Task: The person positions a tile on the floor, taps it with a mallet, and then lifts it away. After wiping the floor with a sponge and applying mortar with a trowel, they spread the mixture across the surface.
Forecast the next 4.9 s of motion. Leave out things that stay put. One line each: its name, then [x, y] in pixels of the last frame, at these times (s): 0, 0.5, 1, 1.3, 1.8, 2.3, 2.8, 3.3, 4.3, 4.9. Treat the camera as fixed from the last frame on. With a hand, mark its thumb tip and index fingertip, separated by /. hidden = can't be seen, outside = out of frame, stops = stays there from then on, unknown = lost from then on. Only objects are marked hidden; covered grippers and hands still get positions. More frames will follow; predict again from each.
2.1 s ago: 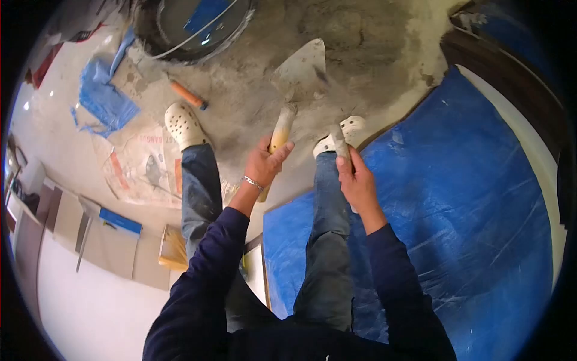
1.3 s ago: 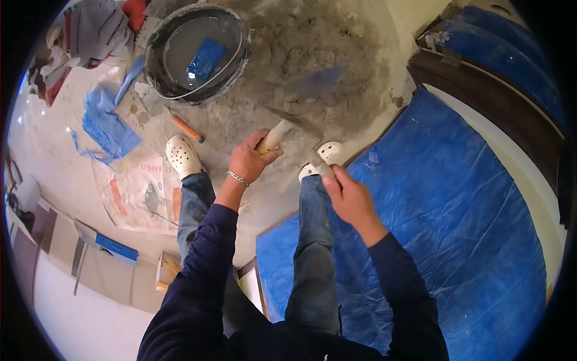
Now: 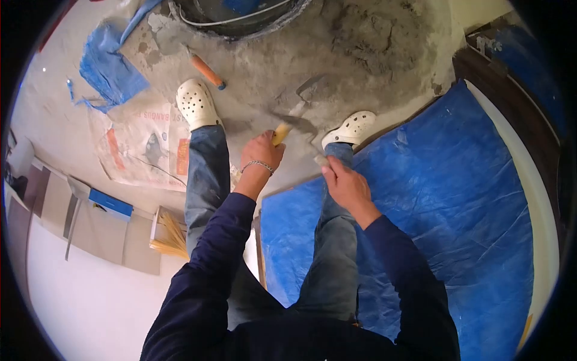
trowel with yellow wooden handle: [295, 113] [300, 111] [302, 115] [302, 115] [301, 115] [307, 113] [303, 115] [300, 111] [296, 84] [298, 89]
trowel with gray cement-stained handle: [319, 158] [326, 149] [328, 145] [325, 143] [311, 162] [328, 148] [326, 140] [331, 132] [326, 96] [322, 99]
left hand: [283, 146]/[272, 137] [283, 150]/[272, 140] [292, 150]/[278, 140] [292, 151]/[279, 146] [290, 154]/[278, 140] [293, 149]/[281, 136] [289, 147]/[279, 135] [280, 142]/[275, 126] [272, 107]/[266, 94] [281, 117]/[273, 108]
right hand: [332, 162]/[336, 155] [332, 158]/[335, 156] [334, 159]/[337, 157] [335, 157]/[338, 159] [320, 173]/[327, 171] [330, 156]/[336, 160] [331, 151]/[336, 154] [338, 140]/[341, 146] [332, 107]/[324, 116] [323, 110]/[318, 121]

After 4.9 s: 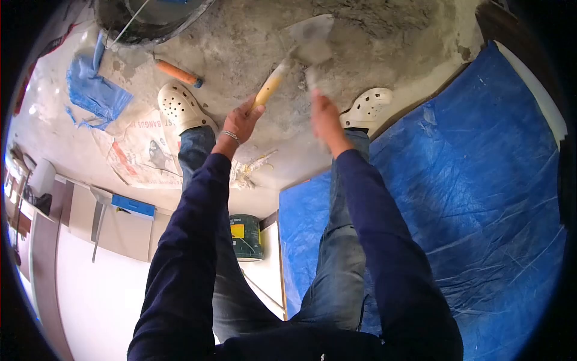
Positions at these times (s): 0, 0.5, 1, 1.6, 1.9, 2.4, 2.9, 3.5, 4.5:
trowel with yellow wooden handle: [280, 69] [283, 71] [271, 93] [258, 95] [266, 89] [268, 89] [277, 90] [267, 88] [260, 89]
trowel with gray cement-stained handle: [312, 78] [349, 75] [313, 107] [304, 103] [307, 117] [339, 92] [291, 117] [351, 84] [312, 121]
left hand: [262, 108]/[255, 98] [267, 115]/[256, 104] [258, 136]/[246, 126] [244, 132]/[236, 121] [250, 132]/[241, 121] [247, 129]/[246, 127] [263, 134]/[253, 126] [246, 126]/[248, 136] [224, 115]/[233, 135]
right hand: [313, 91]/[313, 106] [353, 89]/[348, 112] [327, 114]/[337, 113] [318, 100]/[336, 101] [312, 132]/[327, 136] [340, 109]/[343, 123] [299, 124]/[297, 145] [345, 103]/[343, 120] [316, 135]/[333, 145]

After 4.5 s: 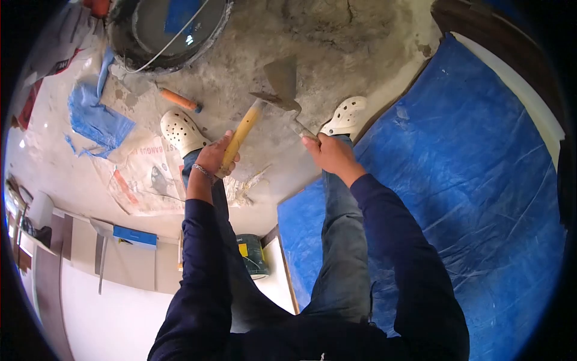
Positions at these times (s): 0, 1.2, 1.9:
trowel with gray cement-stained handle: [302, 129] [306, 102] [294, 132]
right hand: [306, 139]/[321, 147] [311, 110]/[319, 133] [296, 147]/[297, 166]

